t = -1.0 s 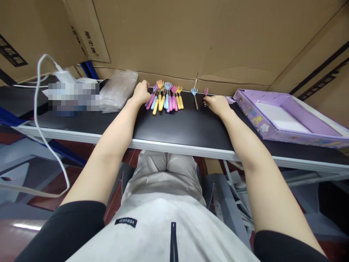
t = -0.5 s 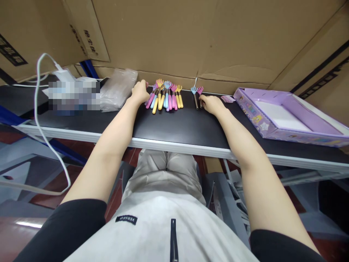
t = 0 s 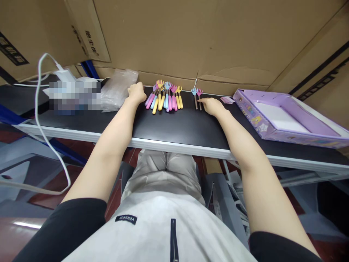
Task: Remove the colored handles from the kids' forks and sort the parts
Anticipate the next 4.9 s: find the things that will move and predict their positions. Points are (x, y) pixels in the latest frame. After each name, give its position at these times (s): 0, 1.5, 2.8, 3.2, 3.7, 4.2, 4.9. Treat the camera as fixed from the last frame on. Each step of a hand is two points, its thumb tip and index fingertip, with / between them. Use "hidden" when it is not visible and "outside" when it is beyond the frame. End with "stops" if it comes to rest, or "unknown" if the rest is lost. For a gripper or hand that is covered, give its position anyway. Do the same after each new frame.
pink-headed metal fork: (158, 85) (158, 85) (157, 75) (185, 89) (202, 98) (210, 76) (206, 93)
pink fork handle: (150, 102) (150, 102) (150, 85) (175, 93) (182, 98) (181, 76) (151, 61)
left hand: (144, 98)/(144, 89) (142, 99)/(139, 93) (154, 89)/(153, 81) (174, 94)/(175, 95) (176, 100)/(175, 102) (178, 80)/(178, 83) (153, 66)/(150, 76)
right hand: (204, 104)/(197, 102) (203, 104)/(198, 101) (203, 103)/(198, 101) (192, 95)/(186, 84) (187, 98)/(188, 101) (188, 76)/(190, 84) (207, 94)/(208, 97)

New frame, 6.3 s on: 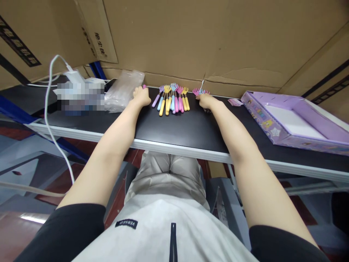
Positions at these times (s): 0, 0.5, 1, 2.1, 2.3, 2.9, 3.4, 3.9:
pink fork handle: (144, 87) hidden hidden hidden hidden hidden (143, 97) (143, 97)
purple-headed metal fork: (161, 90) (161, 90) (161, 90) (161, 90) (160, 91) (174, 72) (213, 83) (213, 86)
purple fork handle: (156, 100) (156, 100) (156, 100) (156, 100) (158, 98) (166, 88) (189, 99) (192, 98)
left hand: (150, 101)/(148, 92) (151, 101)/(149, 95) (147, 99)/(145, 95) (159, 98)/(153, 97) (159, 100)/(154, 97) (164, 94)/(163, 91) (183, 104)/(182, 100) (190, 102)/(183, 106)
right hand: (199, 101)/(193, 99) (201, 97)/(192, 96) (192, 103)/(184, 103) (194, 109)/(186, 105) (195, 108)/(187, 106) (192, 104)/(187, 98) (189, 83)/(196, 93) (189, 82)/(200, 93)

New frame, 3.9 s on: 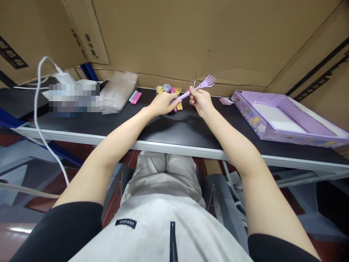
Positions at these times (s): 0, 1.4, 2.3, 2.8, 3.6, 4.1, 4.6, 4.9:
purple-headed metal fork: (203, 85) (196, 92) (193, 94) (189, 96) stops
purple fork handle: (182, 97) (147, 89) hidden hidden hidden hidden (139, 98) (139, 98)
yellow-headed metal fork: (160, 91) (160, 91) (160, 91) (160, 91) (159, 90) (163, 84) (168, 77) (181, 82)
yellow fork handle: (160, 106) (160, 106) (160, 106) (160, 106) (160, 106) (159, 93) (180, 75) (182, 79)
left hand: (182, 101)/(176, 105) (147, 97)/(149, 88) (145, 102)/(145, 96) (146, 102)/(144, 96) (151, 100)/(155, 99) (153, 100)/(155, 100) (164, 101)/(158, 100) (176, 121)/(175, 99)
right hand: (180, 82)/(191, 93) (197, 98)/(199, 97) (193, 97)/(194, 93) unknown

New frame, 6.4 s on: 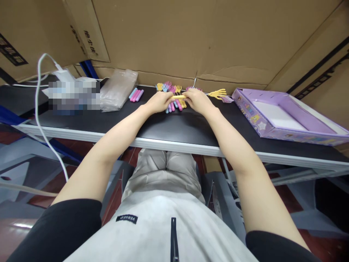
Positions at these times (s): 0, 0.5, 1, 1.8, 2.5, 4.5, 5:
yellow-headed metal fork: (209, 95) (210, 90) (211, 88) (239, 89) (204, 86) (196, 94) (196, 94)
yellow fork handle: (179, 97) (181, 94) (181, 90) (146, 83) (145, 92) (143, 95) (143, 95)
left hand: (173, 100)/(171, 103) (175, 96)/(171, 101) (174, 92)/(171, 97) (148, 82)/(138, 88) (145, 94)/(141, 94) unknown
right hand: (182, 98)/(180, 99) (188, 93)/(187, 96) (189, 90)/(188, 92) (222, 92)/(224, 90) (202, 91)/(197, 91) (204, 95)/(197, 94) (204, 95)/(198, 94)

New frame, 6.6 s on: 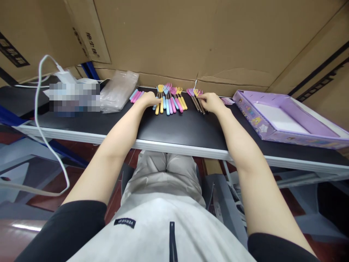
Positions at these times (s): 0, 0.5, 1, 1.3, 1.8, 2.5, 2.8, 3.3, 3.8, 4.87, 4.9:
blue-headed metal fork: (158, 91) (158, 91) (158, 90) (156, 88) (180, 86) (205, 95) (204, 95) (205, 94) (245, 90) (205, 89) (204, 91)
blue fork handle: (154, 106) (155, 106) (158, 103) (157, 97) (164, 92) (180, 97) (181, 95) (182, 94) (139, 81) (158, 90) (158, 90)
left hand: (159, 103)/(155, 104) (165, 103)/(157, 103) (161, 102)/(159, 104) (158, 100)/(160, 102) (163, 96)/(163, 97) (179, 100)/(179, 99) (179, 97)/(179, 99) (178, 95)/(178, 98) (144, 81)/(144, 81) (160, 91)/(158, 90) (159, 91)/(158, 90)
right hand: (201, 100)/(195, 98) (187, 105)/(182, 105) (183, 108)/(178, 109) (183, 107)/(177, 108) (185, 102)/(178, 98) (184, 97)/(180, 97) (183, 96)/(180, 97) (184, 94)/(182, 95) (233, 86)/(232, 86) (206, 94)/(200, 95) (205, 95)/(199, 96)

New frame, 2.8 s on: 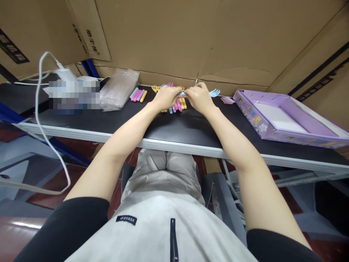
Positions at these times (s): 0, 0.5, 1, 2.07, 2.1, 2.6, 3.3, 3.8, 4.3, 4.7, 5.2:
blue-headed metal fork: (205, 94) (206, 92) (245, 89) (206, 88) (205, 90) (198, 97) (199, 98) (199, 98) (199, 98) (199, 98) hidden
blue fork handle: (182, 94) (183, 92) (140, 79) (159, 88) (159, 89) (152, 84) hidden hidden hidden hidden (147, 97)
yellow fork with yellow handle: (160, 99) (160, 99) (160, 99) (160, 99) (160, 99) (160, 99) (160, 99) (160, 99) (157, 97) (172, 74) (194, 95)
left hand: (180, 96)/(179, 98) (179, 94)/(179, 97) (145, 79)/(144, 80) (161, 89)/(159, 89) (160, 89)/(159, 89) (151, 92)/(152, 85) (155, 94)/(150, 94) (162, 100)/(159, 96) (162, 98)/(157, 95) (164, 89)/(163, 86) (176, 99)/(176, 98)
right hand: (183, 94)/(180, 95) (185, 92)/(183, 94) (233, 85)/(232, 85) (207, 93)/(201, 94) (206, 94)/(199, 95) (202, 100)/(195, 99) (203, 101)/(196, 100) (202, 101)/(196, 99) (202, 101)/(195, 100) (200, 96)/(192, 90) (185, 98)/(180, 95)

